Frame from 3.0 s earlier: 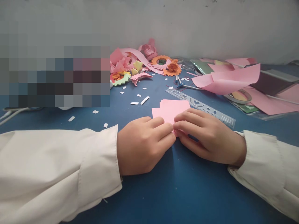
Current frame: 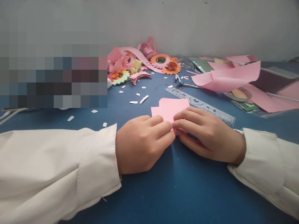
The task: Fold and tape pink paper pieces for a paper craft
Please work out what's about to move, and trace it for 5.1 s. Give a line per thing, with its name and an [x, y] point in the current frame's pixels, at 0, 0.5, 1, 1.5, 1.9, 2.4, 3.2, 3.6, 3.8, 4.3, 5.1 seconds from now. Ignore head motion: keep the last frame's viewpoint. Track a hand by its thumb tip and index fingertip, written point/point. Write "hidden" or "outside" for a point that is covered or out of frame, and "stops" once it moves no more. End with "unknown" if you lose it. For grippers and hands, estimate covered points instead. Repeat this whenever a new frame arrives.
folded pink paper square: [172, 127] [172, 127] [174, 127] [172, 129] [170, 129] [169, 129] [171, 131] [169, 132] [170, 132] [168, 132] [170, 134]
left hand: [166, 140]/[169, 138] [166, 141]/[169, 138] [167, 141]/[172, 136] [167, 142]/[169, 140] [162, 147]/[152, 158] [160, 139]/[156, 138] [165, 136]/[159, 145] [160, 127]/[158, 131] [170, 151]/[168, 150] [175, 160]/[170, 157] [170, 158]/[168, 155]
right hand: [179, 133]/[173, 133] [179, 133]/[173, 132] [178, 131]/[171, 128] [178, 132]/[174, 134] [179, 146]/[177, 141] [179, 134]/[176, 132] [180, 138]/[181, 144] [179, 131]/[185, 139] [179, 131]/[185, 140] [178, 128]/[184, 134] [179, 150]/[180, 147]

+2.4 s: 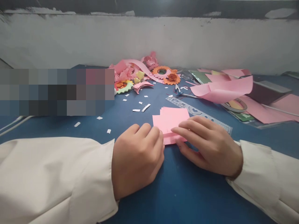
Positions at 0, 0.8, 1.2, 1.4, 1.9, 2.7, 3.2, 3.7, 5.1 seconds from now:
folded pink paper square: [170, 138] [172, 139] [170, 140] [170, 140] [169, 141] [171, 142] [172, 142] [172, 140] [171, 155]
left hand: [161, 147]/[158, 146] [166, 144]/[160, 153] [161, 135]/[159, 139] [171, 159]/[169, 158] [175, 168]/[170, 165] [171, 165]/[169, 163] [170, 155]/[155, 169] [165, 148]/[161, 153] [177, 140]/[169, 156]
right hand: [179, 143]/[176, 140] [180, 146]/[182, 152] [179, 139]/[185, 148] [179, 139]/[185, 148] [179, 136]/[184, 142] [179, 158]/[180, 155] [181, 152]/[199, 164] [181, 137]/[182, 141] [187, 150]/[189, 169]

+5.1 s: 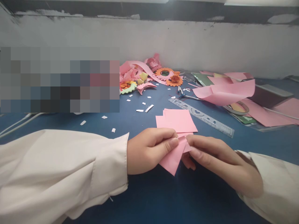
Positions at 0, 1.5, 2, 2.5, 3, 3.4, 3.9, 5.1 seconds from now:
folded pink paper square: [175, 154] [181, 135] [173, 128] [176, 130] [175, 131] [177, 129] [175, 130] [173, 129]
left hand: [181, 139]/[173, 155] [176, 141]/[172, 150] [161, 130]/[157, 133] [166, 137]/[159, 138] [166, 137]/[160, 137] [161, 136]/[155, 143] [158, 135]/[156, 143] [162, 131]/[161, 133]
right hand: [191, 149]/[193, 168] [182, 137]/[186, 146] [182, 131]/[188, 134] [188, 131]/[190, 134] [190, 138]/[188, 141] [197, 140]/[193, 146] [190, 138]/[179, 135] [184, 132]/[179, 133]

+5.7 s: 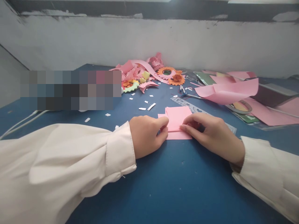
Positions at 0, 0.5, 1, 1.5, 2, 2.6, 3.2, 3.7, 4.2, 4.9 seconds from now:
folded pink paper square: [176, 126] [176, 126] [177, 126] [178, 125] [184, 124] [191, 134] [193, 144] [186, 145] [184, 144] [186, 145]
left hand: [165, 128]/[161, 131] [167, 137]/[174, 135] [164, 138]/[167, 135] [159, 135]/[155, 141] [165, 126]/[166, 129] [187, 150]/[184, 166] [181, 148]/[177, 166] [183, 142]/[182, 161] [183, 149]/[178, 160] [179, 140]/[174, 153]
right hand: [182, 126]/[185, 128] [186, 129]/[180, 130] [185, 135]/[180, 135] [191, 130]/[198, 141] [187, 127]/[186, 127] [190, 139]/[193, 145] [187, 141]/[193, 152] [191, 144]/[179, 135] [190, 150]/[180, 139] [186, 140]/[194, 152]

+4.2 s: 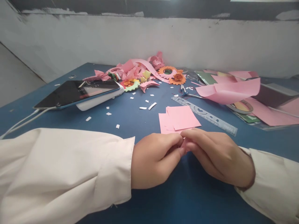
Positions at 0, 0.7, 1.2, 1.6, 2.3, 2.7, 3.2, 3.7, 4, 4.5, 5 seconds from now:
folded pink paper square: [185, 144] [187, 145] [189, 147] [188, 149] [189, 150] [189, 148] [189, 146] [187, 140] [187, 140] [189, 147] [187, 151]
left hand: [184, 149]/[179, 160] [180, 140]/[175, 153] [182, 141]/[168, 156] [182, 142]/[169, 157] [181, 144]/[167, 157] [181, 144]/[169, 158] [181, 142]/[168, 156] [179, 139]/[169, 154] [179, 137]/[171, 153] [180, 140]/[171, 155] [181, 145]/[170, 159]
right hand: [191, 150]/[181, 139] [187, 140]/[195, 152] [187, 141]/[195, 152] [185, 142]/[197, 157] [186, 145]/[200, 161] [186, 148]/[201, 162] [185, 148]/[201, 161] [185, 146]/[189, 157] [185, 147]/[201, 160] [187, 148]/[199, 160] [185, 148]/[202, 162]

